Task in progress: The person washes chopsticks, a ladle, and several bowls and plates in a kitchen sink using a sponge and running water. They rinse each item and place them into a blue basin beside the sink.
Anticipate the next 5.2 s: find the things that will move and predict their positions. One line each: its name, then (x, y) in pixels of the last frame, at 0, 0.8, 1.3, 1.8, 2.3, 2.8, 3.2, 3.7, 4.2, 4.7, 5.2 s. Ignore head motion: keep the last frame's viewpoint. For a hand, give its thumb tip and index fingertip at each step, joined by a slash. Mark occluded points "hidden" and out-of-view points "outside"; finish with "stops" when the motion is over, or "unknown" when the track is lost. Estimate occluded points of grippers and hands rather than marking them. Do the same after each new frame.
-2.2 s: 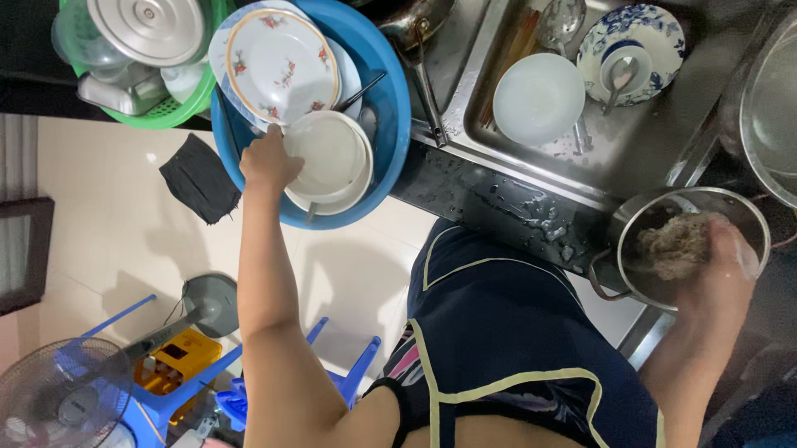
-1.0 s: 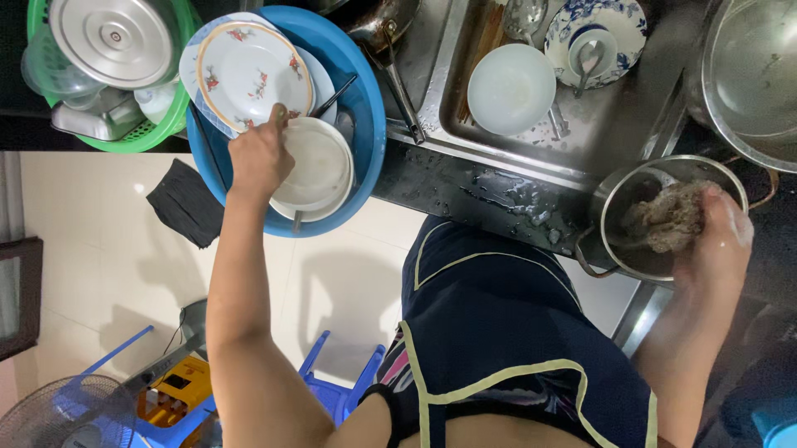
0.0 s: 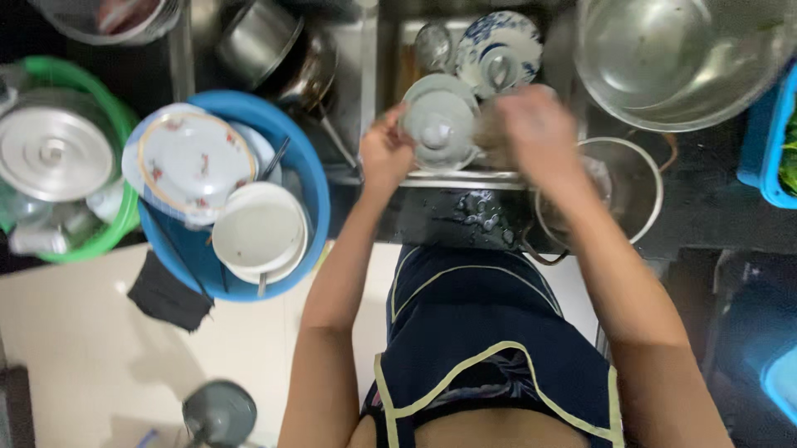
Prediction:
brown soapy scrubbing sponge: (501, 131) (478, 96) (490, 89) (511, 90) (481, 104) (494, 123) (488, 114) (490, 118) (498, 92) (497, 86) (468, 77)
small clear glass dish: (438, 124) (485, 74) (496, 75) (499, 84) (451, 60) (484, 136) (487, 93) (495, 114) (467, 106) (468, 96) (463, 60)
left hand: (405, 139)/(409, 105) (449, 90)/(456, 54) (463, 100)/(466, 56) (479, 104)/(482, 71) (437, 92)/(431, 73) (476, 133)/(481, 113) (477, 98)/(461, 94) (478, 123)/(474, 114) (452, 116)/(449, 95) (449, 116)/(450, 70) (434, 84)/(430, 39)
right hand: (504, 112)/(506, 96) (482, 86)/(496, 73) (486, 88)/(481, 85) (491, 92)/(495, 84) (470, 108)/(480, 84) (494, 77)/(486, 73) (502, 81)/(476, 74) (494, 89)/(476, 91) (503, 75)/(506, 51) (486, 89)/(497, 69) (454, 73)/(464, 68)

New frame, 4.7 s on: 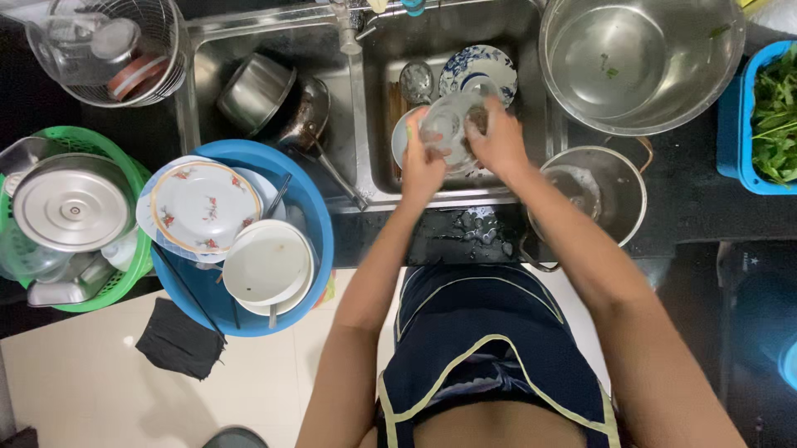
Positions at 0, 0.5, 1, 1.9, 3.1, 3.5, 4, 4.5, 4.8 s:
brown soapy scrubbing sponge: (476, 122) (448, 115) (454, 119) (430, 163) (427, 156) (425, 149) (428, 139) (441, 136) (440, 133)
small clear glass dish: (451, 132) (443, 103) (429, 117) (409, 147) (397, 160) (397, 160) hidden hidden hidden
white ceramic bowl: (267, 264) (267, 264) (267, 264) (267, 264) (245, 290) (201, 292) (324, 168) (459, 144) (465, 146)
left hand: (435, 152)/(431, 112) (419, 126)/(411, 89) (407, 126)/(397, 99) (397, 156)/(385, 159) (225, 321)/(193, 290) (212, 327)/(186, 292) (306, 199)/(272, 173) (414, 136)/(415, 122) (424, 137)/(423, 121)
right hand: (466, 125)/(475, 107) (435, 113)/(444, 107) (440, 131)/(456, 96) (434, 179)/(424, 160) (423, 172)/(426, 151) (420, 167)/(428, 153) (406, 156)/(418, 131) (444, 161)/(432, 144) (437, 157)/(435, 140)

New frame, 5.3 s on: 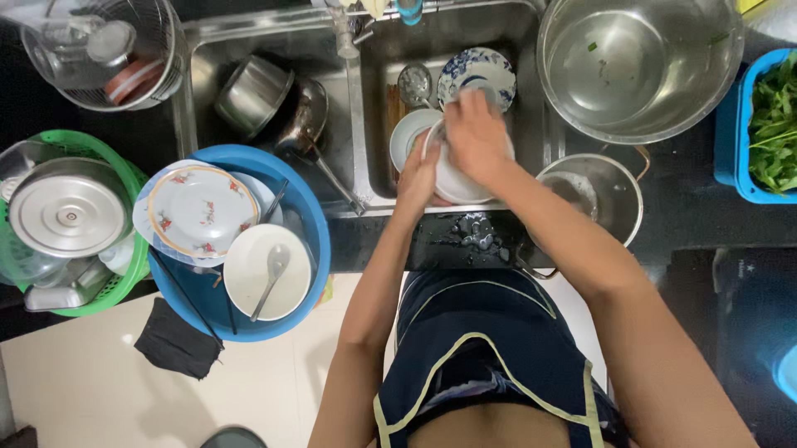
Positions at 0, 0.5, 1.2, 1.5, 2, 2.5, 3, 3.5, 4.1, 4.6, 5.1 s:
brown soapy scrubbing sponge: (471, 106) (461, 117) (453, 139) (443, 126) (442, 161) (430, 150) (459, 127) (462, 142) (462, 165) (462, 181) (464, 167)
white ceramic bowl: (467, 159) (445, 154) (434, 135) (442, 162) (428, 123) (454, 143) (448, 146) (443, 128) (431, 156) (442, 128) (448, 148)
left hand: (431, 141)/(430, 125) (414, 164)/(415, 120) (411, 163)/(401, 108) (420, 157)/(415, 113) (408, 158)/(387, 108) (417, 133)/(420, 121) (418, 142)/(417, 124) (432, 152)/(445, 144) (448, 160)/(446, 136) (433, 140)/(414, 118) (430, 156)/(408, 125)
right hand: (451, 139)/(452, 110) (441, 128)/(448, 113) (447, 127)/(451, 127) (445, 131)/(444, 121) (434, 154)/(432, 161) (434, 160)/(425, 146) (447, 161)/(442, 139) (433, 157)/(444, 131) (466, 129)/(442, 127) (472, 143)/(450, 132) (498, 117)/(477, 115)

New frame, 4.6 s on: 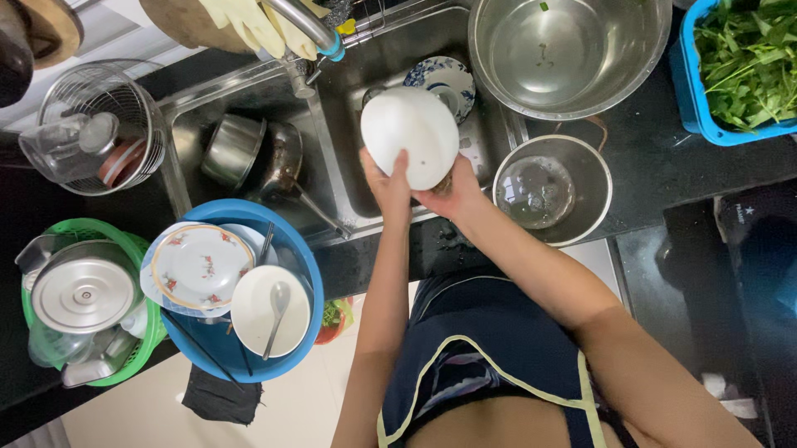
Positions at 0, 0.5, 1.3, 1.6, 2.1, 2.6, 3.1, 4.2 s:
brown soapy scrubbing sponge: (441, 183) (436, 170) (427, 144) (433, 150) (443, 159) (444, 170) (418, 127) (418, 110)
white ceramic bowl: (410, 137) (421, 154) (398, 137) (422, 169) (394, 148) (400, 149) (420, 168) (419, 147)
left hand: (401, 151)/(379, 135) (405, 167)/(379, 141) (415, 161)/(424, 156) (418, 176)/(423, 168) (381, 161)/(350, 146) (396, 163)/(388, 147) (398, 197)/(378, 134) (383, 169)/(360, 126)
right hand: (442, 145)/(418, 139) (459, 115)/(439, 118) (408, 145)/(419, 106) (413, 107)/(399, 110) (439, 114)/(422, 120) (438, 126)/(416, 130) (420, 137)/(403, 93) (411, 115)/(408, 101)

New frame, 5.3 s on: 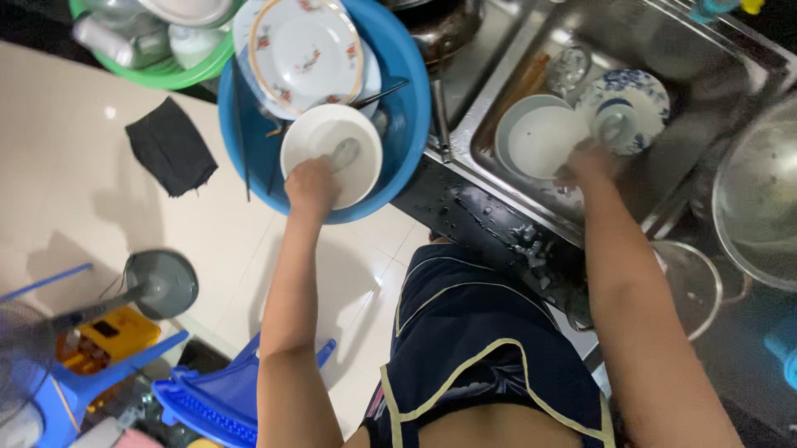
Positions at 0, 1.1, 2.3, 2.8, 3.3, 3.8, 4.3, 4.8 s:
brown soapy scrubbing sponge: (573, 168) (614, 159) (619, 155) (615, 153) (580, 164) (568, 152) (580, 137) (548, 160)
metal spoon: (336, 159) (591, 179) (577, 149) (603, 136) (542, 135) (546, 143) stops
left hand: (328, 177)/(327, 171) (569, 198)/(578, 197) (545, 158)/(554, 158) (575, 154)/(570, 159) (550, 115)/(520, 132) (305, 156)/(283, 133) (302, 158)/(286, 137) (309, 143)/(299, 130)
right hand: (568, 150)/(577, 139) (632, 135)/(613, 135) (613, 162)/(612, 149) (602, 138)/(597, 137) (560, 168)/(563, 163) (559, 159)/(566, 167) (578, 155)/(575, 142) (545, 169)/(547, 147)

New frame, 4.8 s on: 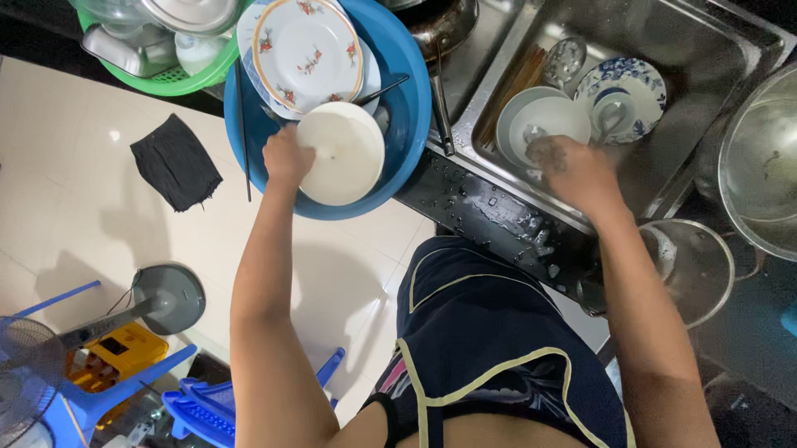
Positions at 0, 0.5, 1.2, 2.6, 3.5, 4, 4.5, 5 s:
brown soapy scrubbing sponge: (545, 154) (548, 161) (600, 168) hidden (595, 134) (608, 138) (549, 133) (550, 132)
large cream bowl: (339, 153) (337, 154) (468, 103) (608, 113) (622, 105) (607, 114) (598, 108) (589, 124)
left hand: (308, 149)/(298, 136) (314, 139)/(313, 124) (426, 83)/(427, 66) (580, 132)/(574, 101) (581, 105)/(606, 55) (568, 84)/(577, 64) (556, 82)/(563, 63) (551, 96)/(555, 89)
right hand: (543, 163)/(543, 142) (541, 172)/(543, 148) (592, 149)/(581, 148) (626, 135)/(642, 113) (586, 162)/(600, 120) (574, 178)/(584, 131) (536, 185)/(539, 137) (522, 186)/(536, 131)

